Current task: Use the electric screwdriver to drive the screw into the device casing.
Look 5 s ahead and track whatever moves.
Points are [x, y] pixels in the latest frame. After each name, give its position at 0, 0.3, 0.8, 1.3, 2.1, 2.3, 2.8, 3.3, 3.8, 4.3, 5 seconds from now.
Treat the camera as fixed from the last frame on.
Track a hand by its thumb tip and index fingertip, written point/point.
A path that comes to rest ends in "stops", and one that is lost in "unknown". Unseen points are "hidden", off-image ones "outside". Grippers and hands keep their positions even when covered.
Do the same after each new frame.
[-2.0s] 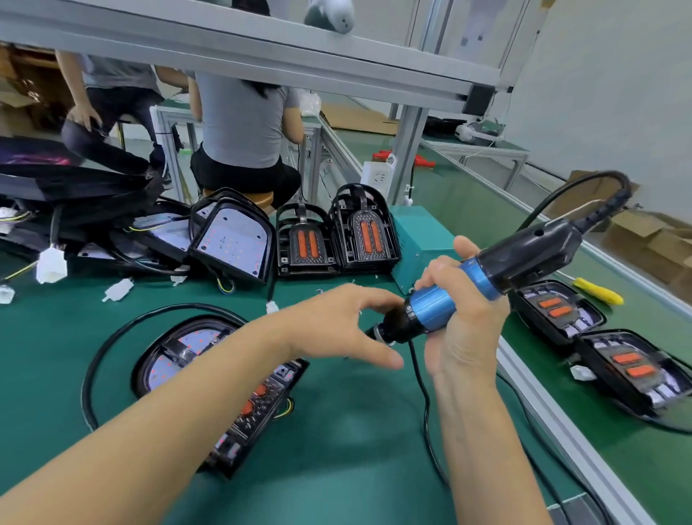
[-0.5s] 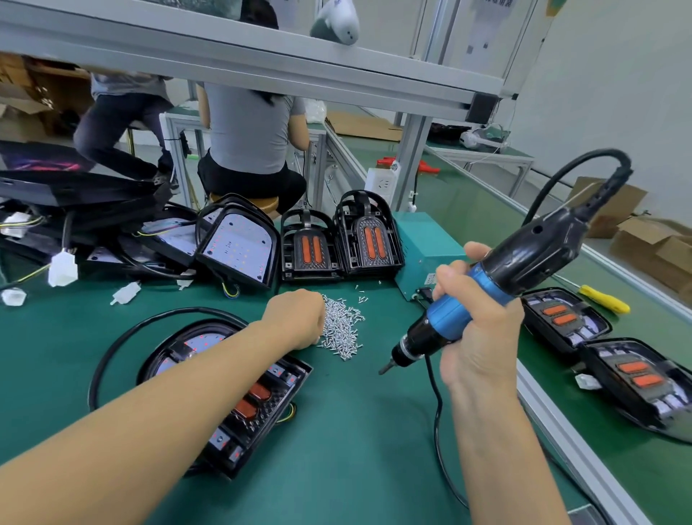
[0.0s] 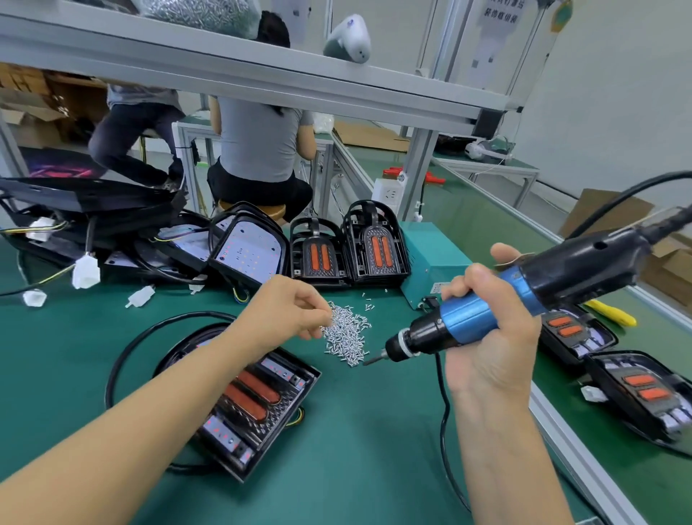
blue and black electric screwdriver: [503, 303] [471, 281] [371, 275] [318, 271] [217, 298] [223, 306] [421, 317] [494, 328] [491, 330] [493, 323] [396, 330]
black arched device casing with cable: [240, 395] [240, 395] [240, 395] [240, 395] [224, 394] [228, 393] [235, 394] stops
small silver screw: hidden [288, 323] [216, 348] [156, 369] hidden hidden hidden hidden hidden hidden hidden
left hand: [327, 321]/[326, 324] [287, 333]/[296, 325] [213, 354]/[223, 352] [159, 347]/[167, 347] [148, 374]/[166, 374] [153, 375]/[170, 375] [261, 307]/[273, 314] [304, 330]/[314, 335] [307, 328]/[314, 340] [306, 323]/[315, 324] [223, 387]/[236, 394]
right hand: [462, 273]/[487, 250] [432, 249]/[458, 227] [334, 238]/[357, 215] [272, 253]/[296, 224] [175, 296]/[174, 291] [186, 295]/[188, 272] [392, 284]/[420, 264] [451, 297]/[482, 280] [445, 301]/[476, 284] [458, 290]/[487, 271] [375, 292]/[393, 264]

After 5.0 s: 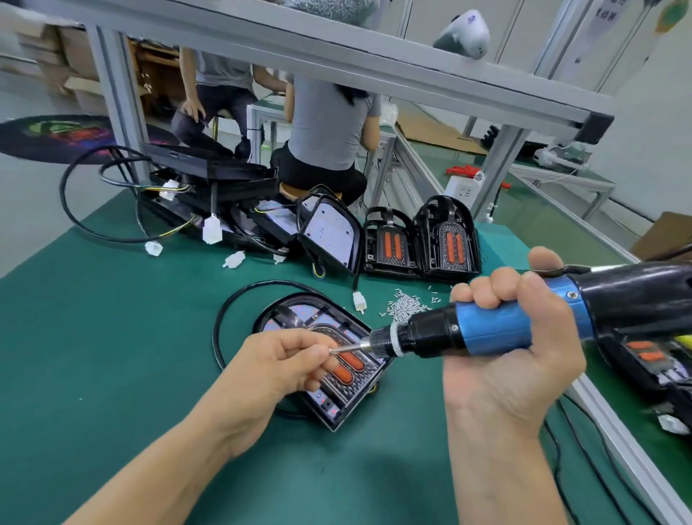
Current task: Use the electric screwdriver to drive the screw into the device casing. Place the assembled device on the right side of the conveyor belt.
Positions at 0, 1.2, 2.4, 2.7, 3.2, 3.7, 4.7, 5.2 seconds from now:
blue and black electric screwdriver: [524, 319] [459, 358] [519, 351] [495, 351] [457, 338] [462, 338] [486, 340] [486, 340]
black arched device casing with cable: [324, 355] [319, 358] [322, 363] [322, 363] [322, 363] [322, 363] [357, 323] [369, 310]
small silver screw: [330, 352] [312, 418] hidden hidden hidden hidden hidden hidden
left hand: [325, 351]/[342, 358] [298, 400]/[306, 409] [387, 303]/[376, 313] [311, 304]/[311, 322] [209, 348]/[220, 347] [232, 359]/[247, 346] [303, 379]/[301, 395] [361, 317]/[358, 332]
right hand: [507, 282]/[528, 259] [414, 340]/[438, 312] [480, 325]/[534, 297] [465, 330]/[497, 329] [425, 315]/[458, 308] [445, 332]/[468, 309] [370, 310]/[370, 296] [388, 300]/[376, 299]

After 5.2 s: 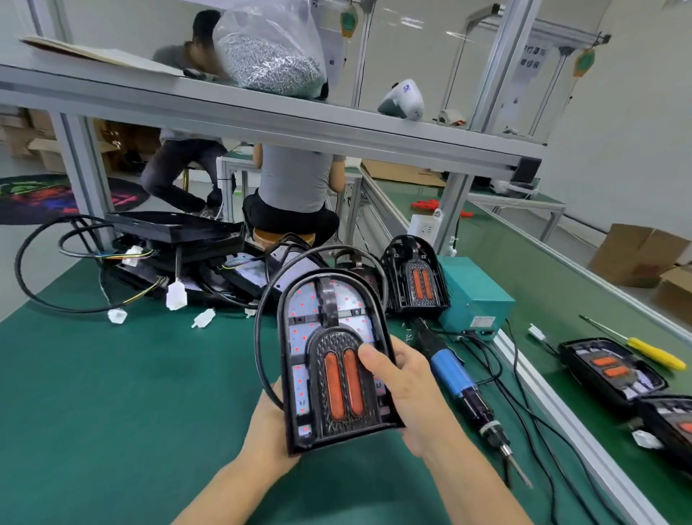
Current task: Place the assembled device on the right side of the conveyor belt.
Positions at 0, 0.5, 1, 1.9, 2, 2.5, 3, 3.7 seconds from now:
black arched device casing with cable: [337, 363] [321, 357] [313, 369] [286, 346] [291, 345] [317, 343] [363, 337] [481, 347]
left hand: [331, 370]/[330, 386] [268, 343]/[297, 329] [297, 360]/[302, 353] [275, 329]/[272, 325] [280, 328]/[278, 322] [303, 325]/[300, 316] [328, 348]/[302, 308] [421, 346]/[419, 307]
right hand: [355, 351]/[345, 349] [333, 351]/[335, 338] [381, 313]/[352, 334] [342, 345]/[333, 370] [342, 340]/[338, 376] [358, 352]/[349, 338] [405, 359]/[400, 338] [517, 380]/[515, 358]

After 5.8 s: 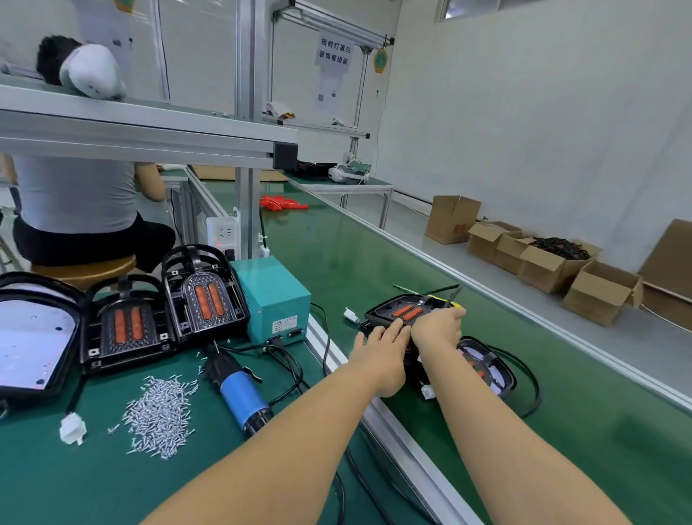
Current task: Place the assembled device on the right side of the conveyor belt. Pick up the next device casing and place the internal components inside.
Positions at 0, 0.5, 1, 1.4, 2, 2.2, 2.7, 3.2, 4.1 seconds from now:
black arched device casing with cable: [409, 316] [421, 317] [430, 318] stops
left hand: [387, 363]/[406, 319] [386, 367]/[403, 329] [323, 364]/[332, 319] [235, 385]/[239, 335] outside outside [29, 478]/[40, 426] outside outside
right hand: [433, 321]/[465, 313] [450, 328]/[461, 333] [366, 295]/[382, 284] [258, 344]/[274, 321] outside outside/[4, 523] [103, 469]/[125, 419] [62, 381]/[56, 397] outside

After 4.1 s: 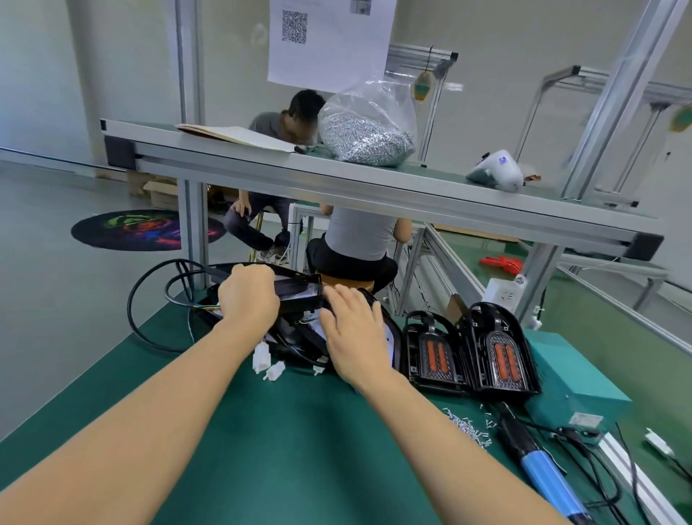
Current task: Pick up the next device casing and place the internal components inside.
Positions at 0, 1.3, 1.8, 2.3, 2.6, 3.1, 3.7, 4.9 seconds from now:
black arched device casing with cable: [270, 286] [349, 294] [353, 365] [334, 452] [340, 462] [337, 467] [346, 445] [352, 431]
black insert with two orange strips: [501, 353] [501, 353] [501, 353] [501, 353] [501, 353] [501, 353] [499, 348] [355, 425]
left hand: [260, 287]/[262, 290] [215, 328]/[179, 299] [198, 365]/[221, 355] [206, 387]/[236, 390] [234, 396]/[278, 333] [306, 421]/[285, 461] [314, 443]/[319, 411] [305, 384]/[352, 402]
right hand: [326, 306]/[325, 285] [359, 312]/[347, 310] [368, 380]/[360, 369] [365, 480]/[368, 482] [366, 481]/[358, 489] [375, 473]/[382, 489] [476, 367]/[488, 371] [318, 494]/[333, 500]

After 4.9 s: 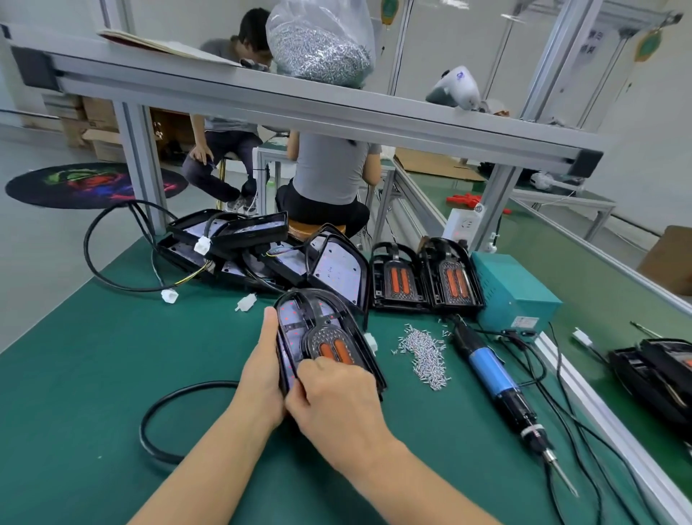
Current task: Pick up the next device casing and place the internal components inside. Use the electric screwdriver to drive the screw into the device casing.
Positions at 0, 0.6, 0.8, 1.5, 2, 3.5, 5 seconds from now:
blue and black electric screwdriver: [495, 377] [495, 377] [495, 377] [495, 377] [495, 377] [487, 373] [528, 343]
black arched device casing with cable: [324, 346] [326, 357] [317, 369] [326, 403] [327, 403] [342, 395] [368, 391]
black insert with two orange strips: [328, 342] [326, 356] [319, 373] [329, 404] [330, 403] [344, 395] [370, 390]
left hand: [277, 307]/[322, 318] [303, 330]/[311, 327] [294, 332]/[304, 336] [282, 374]/[286, 343] [266, 355]/[281, 342] [287, 339]/[294, 328] [394, 312]/[394, 314]
right hand: [295, 396]/[308, 398] [287, 386]/[299, 396] [345, 352]/[344, 327] [359, 380]/[340, 360] [382, 362]/[395, 380] [474, 374]/[477, 352] [495, 343]/[501, 344]

